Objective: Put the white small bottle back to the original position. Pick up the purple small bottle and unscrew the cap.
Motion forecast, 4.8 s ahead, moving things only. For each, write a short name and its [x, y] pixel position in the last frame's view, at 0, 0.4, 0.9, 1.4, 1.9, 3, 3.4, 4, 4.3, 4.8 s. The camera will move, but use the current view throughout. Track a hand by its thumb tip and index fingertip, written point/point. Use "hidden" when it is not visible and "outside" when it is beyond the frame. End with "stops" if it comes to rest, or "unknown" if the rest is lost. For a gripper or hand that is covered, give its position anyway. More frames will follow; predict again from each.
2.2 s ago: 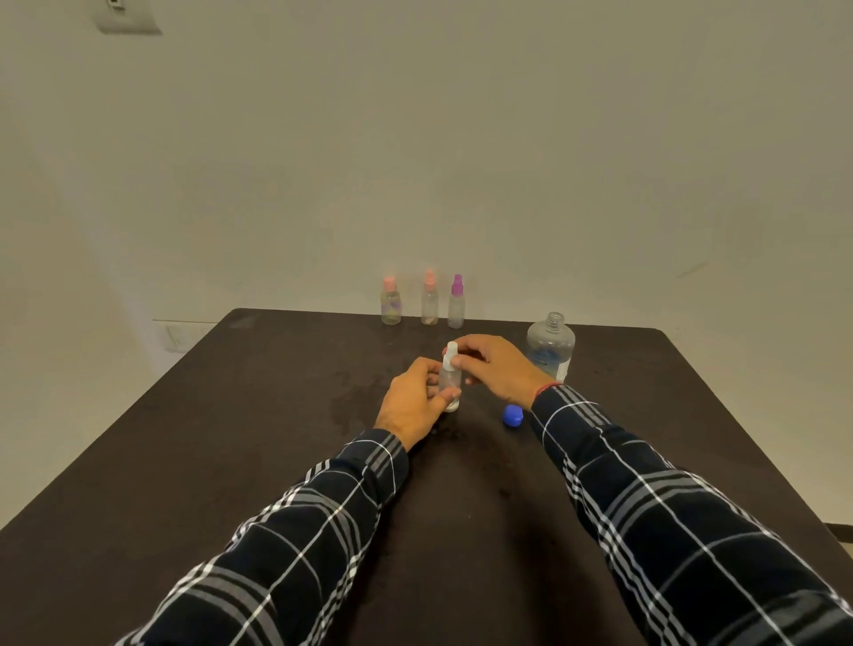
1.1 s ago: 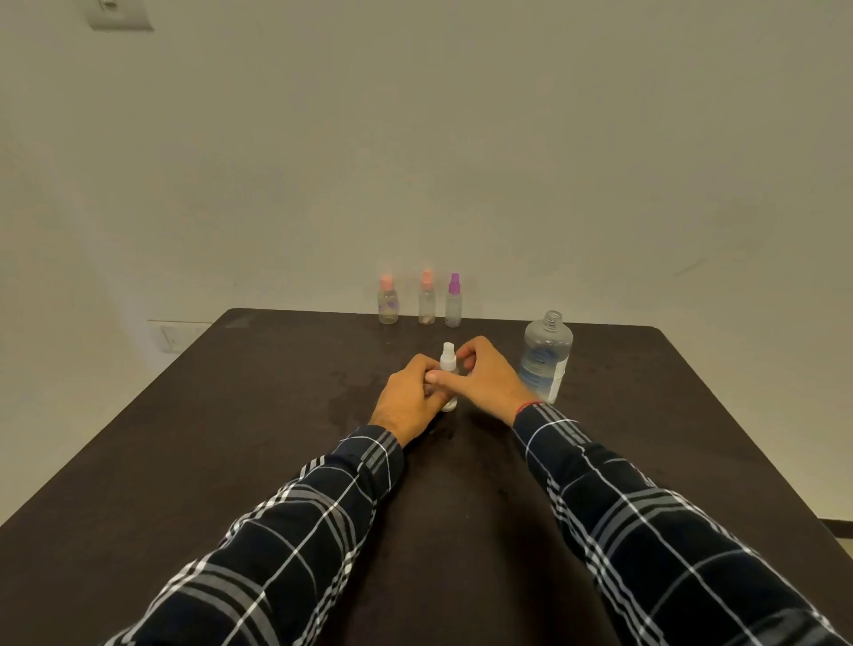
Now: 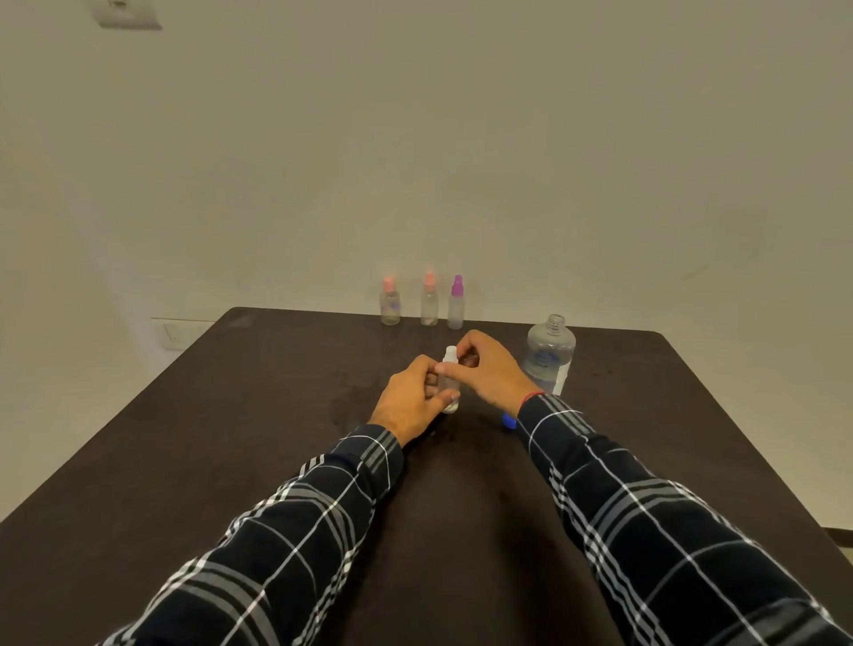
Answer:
small clear spray bottle with white cap: [450, 381] [450, 382] [450, 380] [464, 329] [480, 318] [489, 312] stops
left hand: [453, 392]/[443, 375] [453, 393]/[444, 373] [454, 391]/[445, 372] [467, 337]/[458, 322] [481, 324]/[474, 312] [489, 316]/[482, 305] [490, 310]/[482, 302] [486, 315]/[478, 309] [457, 294]/[449, 284] [463, 301]/[456, 296]
right hand: [437, 368]/[452, 358] [454, 369]/[444, 356] [452, 368]/[449, 351] [485, 391]/[476, 390] [486, 400]/[474, 407] [519, 368]/[548, 353] stops

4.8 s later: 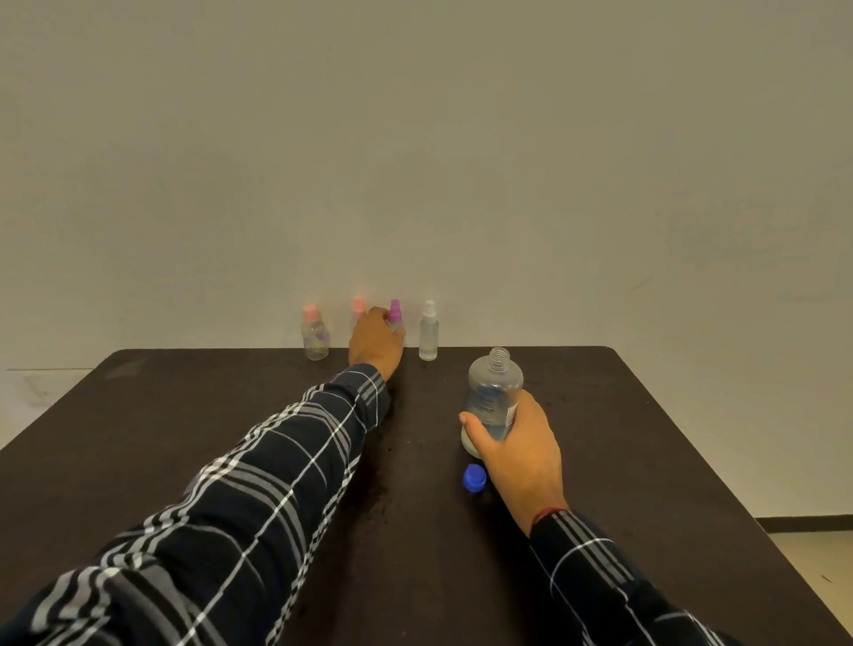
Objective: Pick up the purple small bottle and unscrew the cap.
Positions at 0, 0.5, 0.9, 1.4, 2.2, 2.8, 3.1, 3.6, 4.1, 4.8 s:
small clear bottle with purple sprayer: [397, 328] [380, 371] [358, 436] [372, 477] [376, 475] [376, 473] [375, 473] [377, 465] [378, 465] [367, 441]
purple spray cap with dip tube: [395, 310] [375, 338] [353, 395] [369, 430] [375, 428] [374, 432] [375, 422] [428, 343] [415, 467] [406, 469]
large clear bottle with blue label: [492, 402] [491, 423] [480, 477] [480, 477] [480, 477] [480, 477] [480, 477] [480, 477] [480, 477] [489, 436]
left hand: [399, 327]/[390, 322] [385, 359]/[375, 347] [364, 427]/[356, 404] [374, 467]/[370, 438] [380, 467]/[375, 439] [377, 467]/[374, 437] [377, 468]/[374, 439] [379, 465]/[373, 436] [378, 465]/[374, 433] [372, 439]/[364, 411]
right hand: [464, 416]/[497, 391] [463, 415]/[495, 395] [467, 428]/[529, 392] [356, 448]/[366, 426] [371, 443]/[381, 434] [361, 465]/[372, 412] [368, 437]/[371, 431] [431, 348]/[431, 338] [403, 451]/[429, 458] [462, 421]/[514, 376]

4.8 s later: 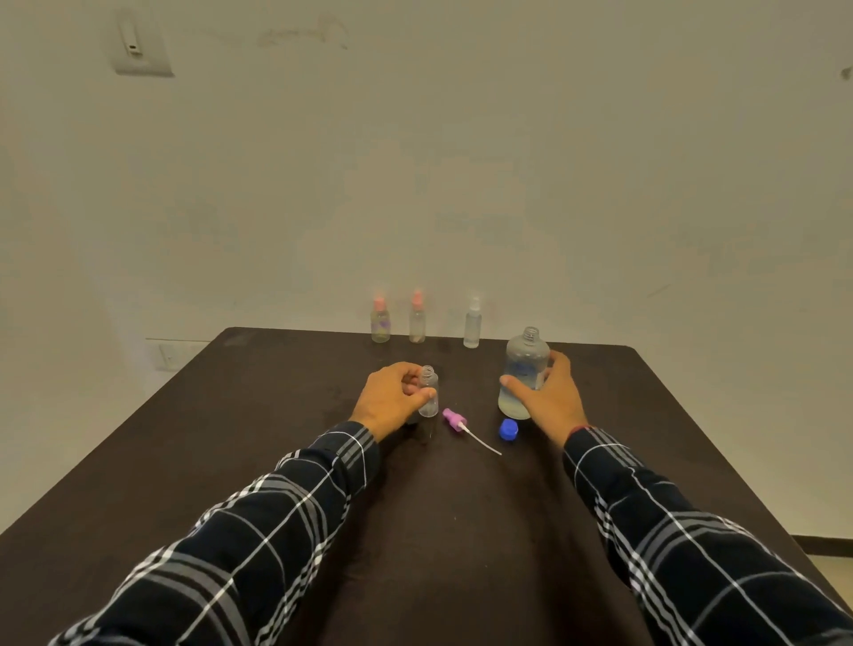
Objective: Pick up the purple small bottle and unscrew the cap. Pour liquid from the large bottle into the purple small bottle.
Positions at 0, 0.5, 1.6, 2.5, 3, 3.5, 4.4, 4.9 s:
large clear bottle with blue label: [524, 373] [512, 369] [467, 367] [466, 361] [466, 359] stops
right hand: [502, 381]/[544, 353] [494, 382]/[522, 346] [468, 393]/[461, 346] [481, 373]/[460, 337] [481, 372]/[459, 335] stops

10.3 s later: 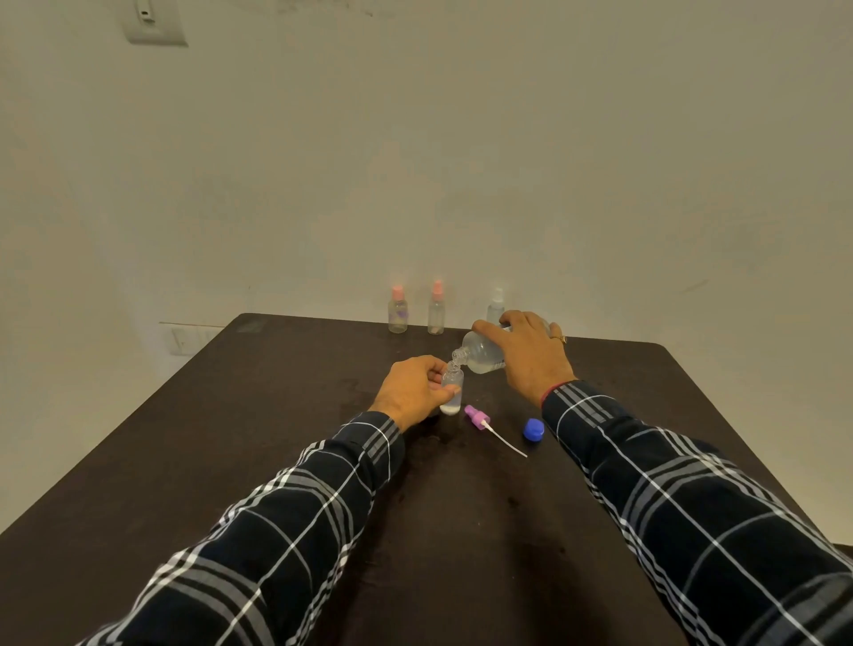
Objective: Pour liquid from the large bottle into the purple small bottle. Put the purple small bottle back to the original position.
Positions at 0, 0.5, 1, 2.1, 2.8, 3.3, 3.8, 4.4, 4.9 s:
purple spray cap with dip tube: [477, 417] [477, 417] [477, 417] [477, 417] [477, 417] [477, 417] [477, 417] [477, 414] [485, 304]
large clear bottle with blue label: [492, 349] [493, 350] [492, 350] [493, 356] [527, 354] [537, 361] [550, 364] [544, 350] [544, 350]
right hand: [503, 363]/[478, 321] [506, 364]/[479, 322] [505, 364]/[478, 323] [505, 371]/[483, 328] [509, 381]/[528, 333] [517, 375]/[537, 333] [519, 377]/[562, 344] [466, 417]/[486, 413] [478, 306]/[475, 306]

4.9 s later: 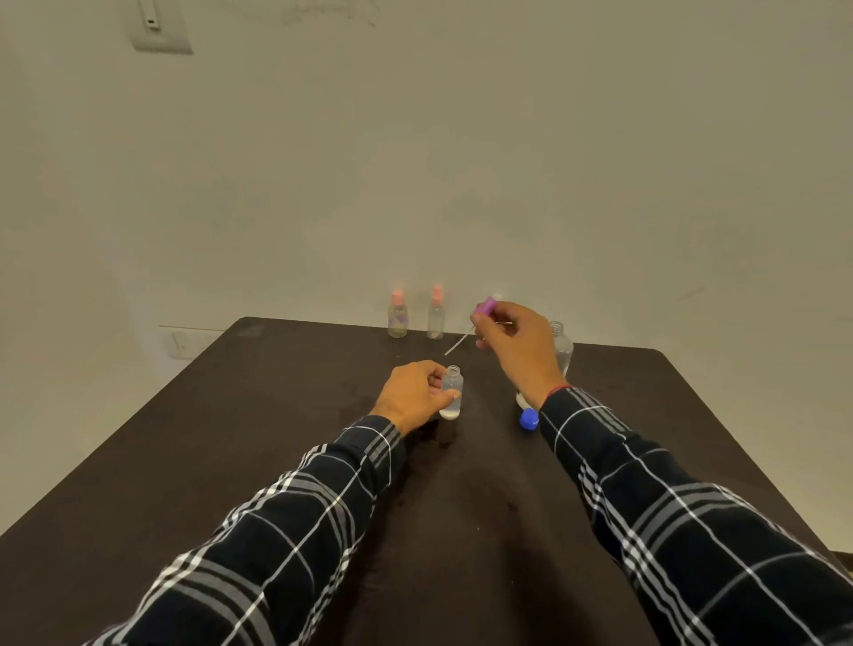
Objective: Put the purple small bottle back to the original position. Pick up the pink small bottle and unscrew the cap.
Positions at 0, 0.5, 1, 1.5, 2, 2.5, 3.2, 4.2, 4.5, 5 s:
small clear bottle with purple sprayer: [452, 393] [452, 393] [452, 394] [450, 394] [451, 393] [451, 394] [449, 392] [463, 321] stops
purple spray cap with dip tube: [485, 309] [458, 356] [454, 362] [453, 362] [454, 365] [454, 364] [451, 363] [464, 304] stops
slim small spray bottle with pink cap: [436, 313] [436, 313] [436, 313] [436, 313] [436, 313] [436, 313] [436, 313] [436, 313] [438, 309] [437, 335]
left hand: [453, 393]/[446, 377] [452, 394]/[447, 378] [452, 395]/[447, 383] [450, 394]/[446, 380] [453, 396]/[449, 380] [453, 394]/[449, 379] [455, 393]/[450, 377] [439, 294]/[427, 304] [443, 306]/[430, 302] [444, 333]/[432, 324]
right hand: [478, 311]/[475, 311] [459, 362]/[449, 344] [446, 369]/[447, 344] [441, 363]/[444, 349] [453, 374]/[449, 362] [445, 379]/[457, 372] [454, 394]/[457, 373] [459, 328]/[465, 333] [465, 326]/[468, 332] [472, 338]/[474, 338]

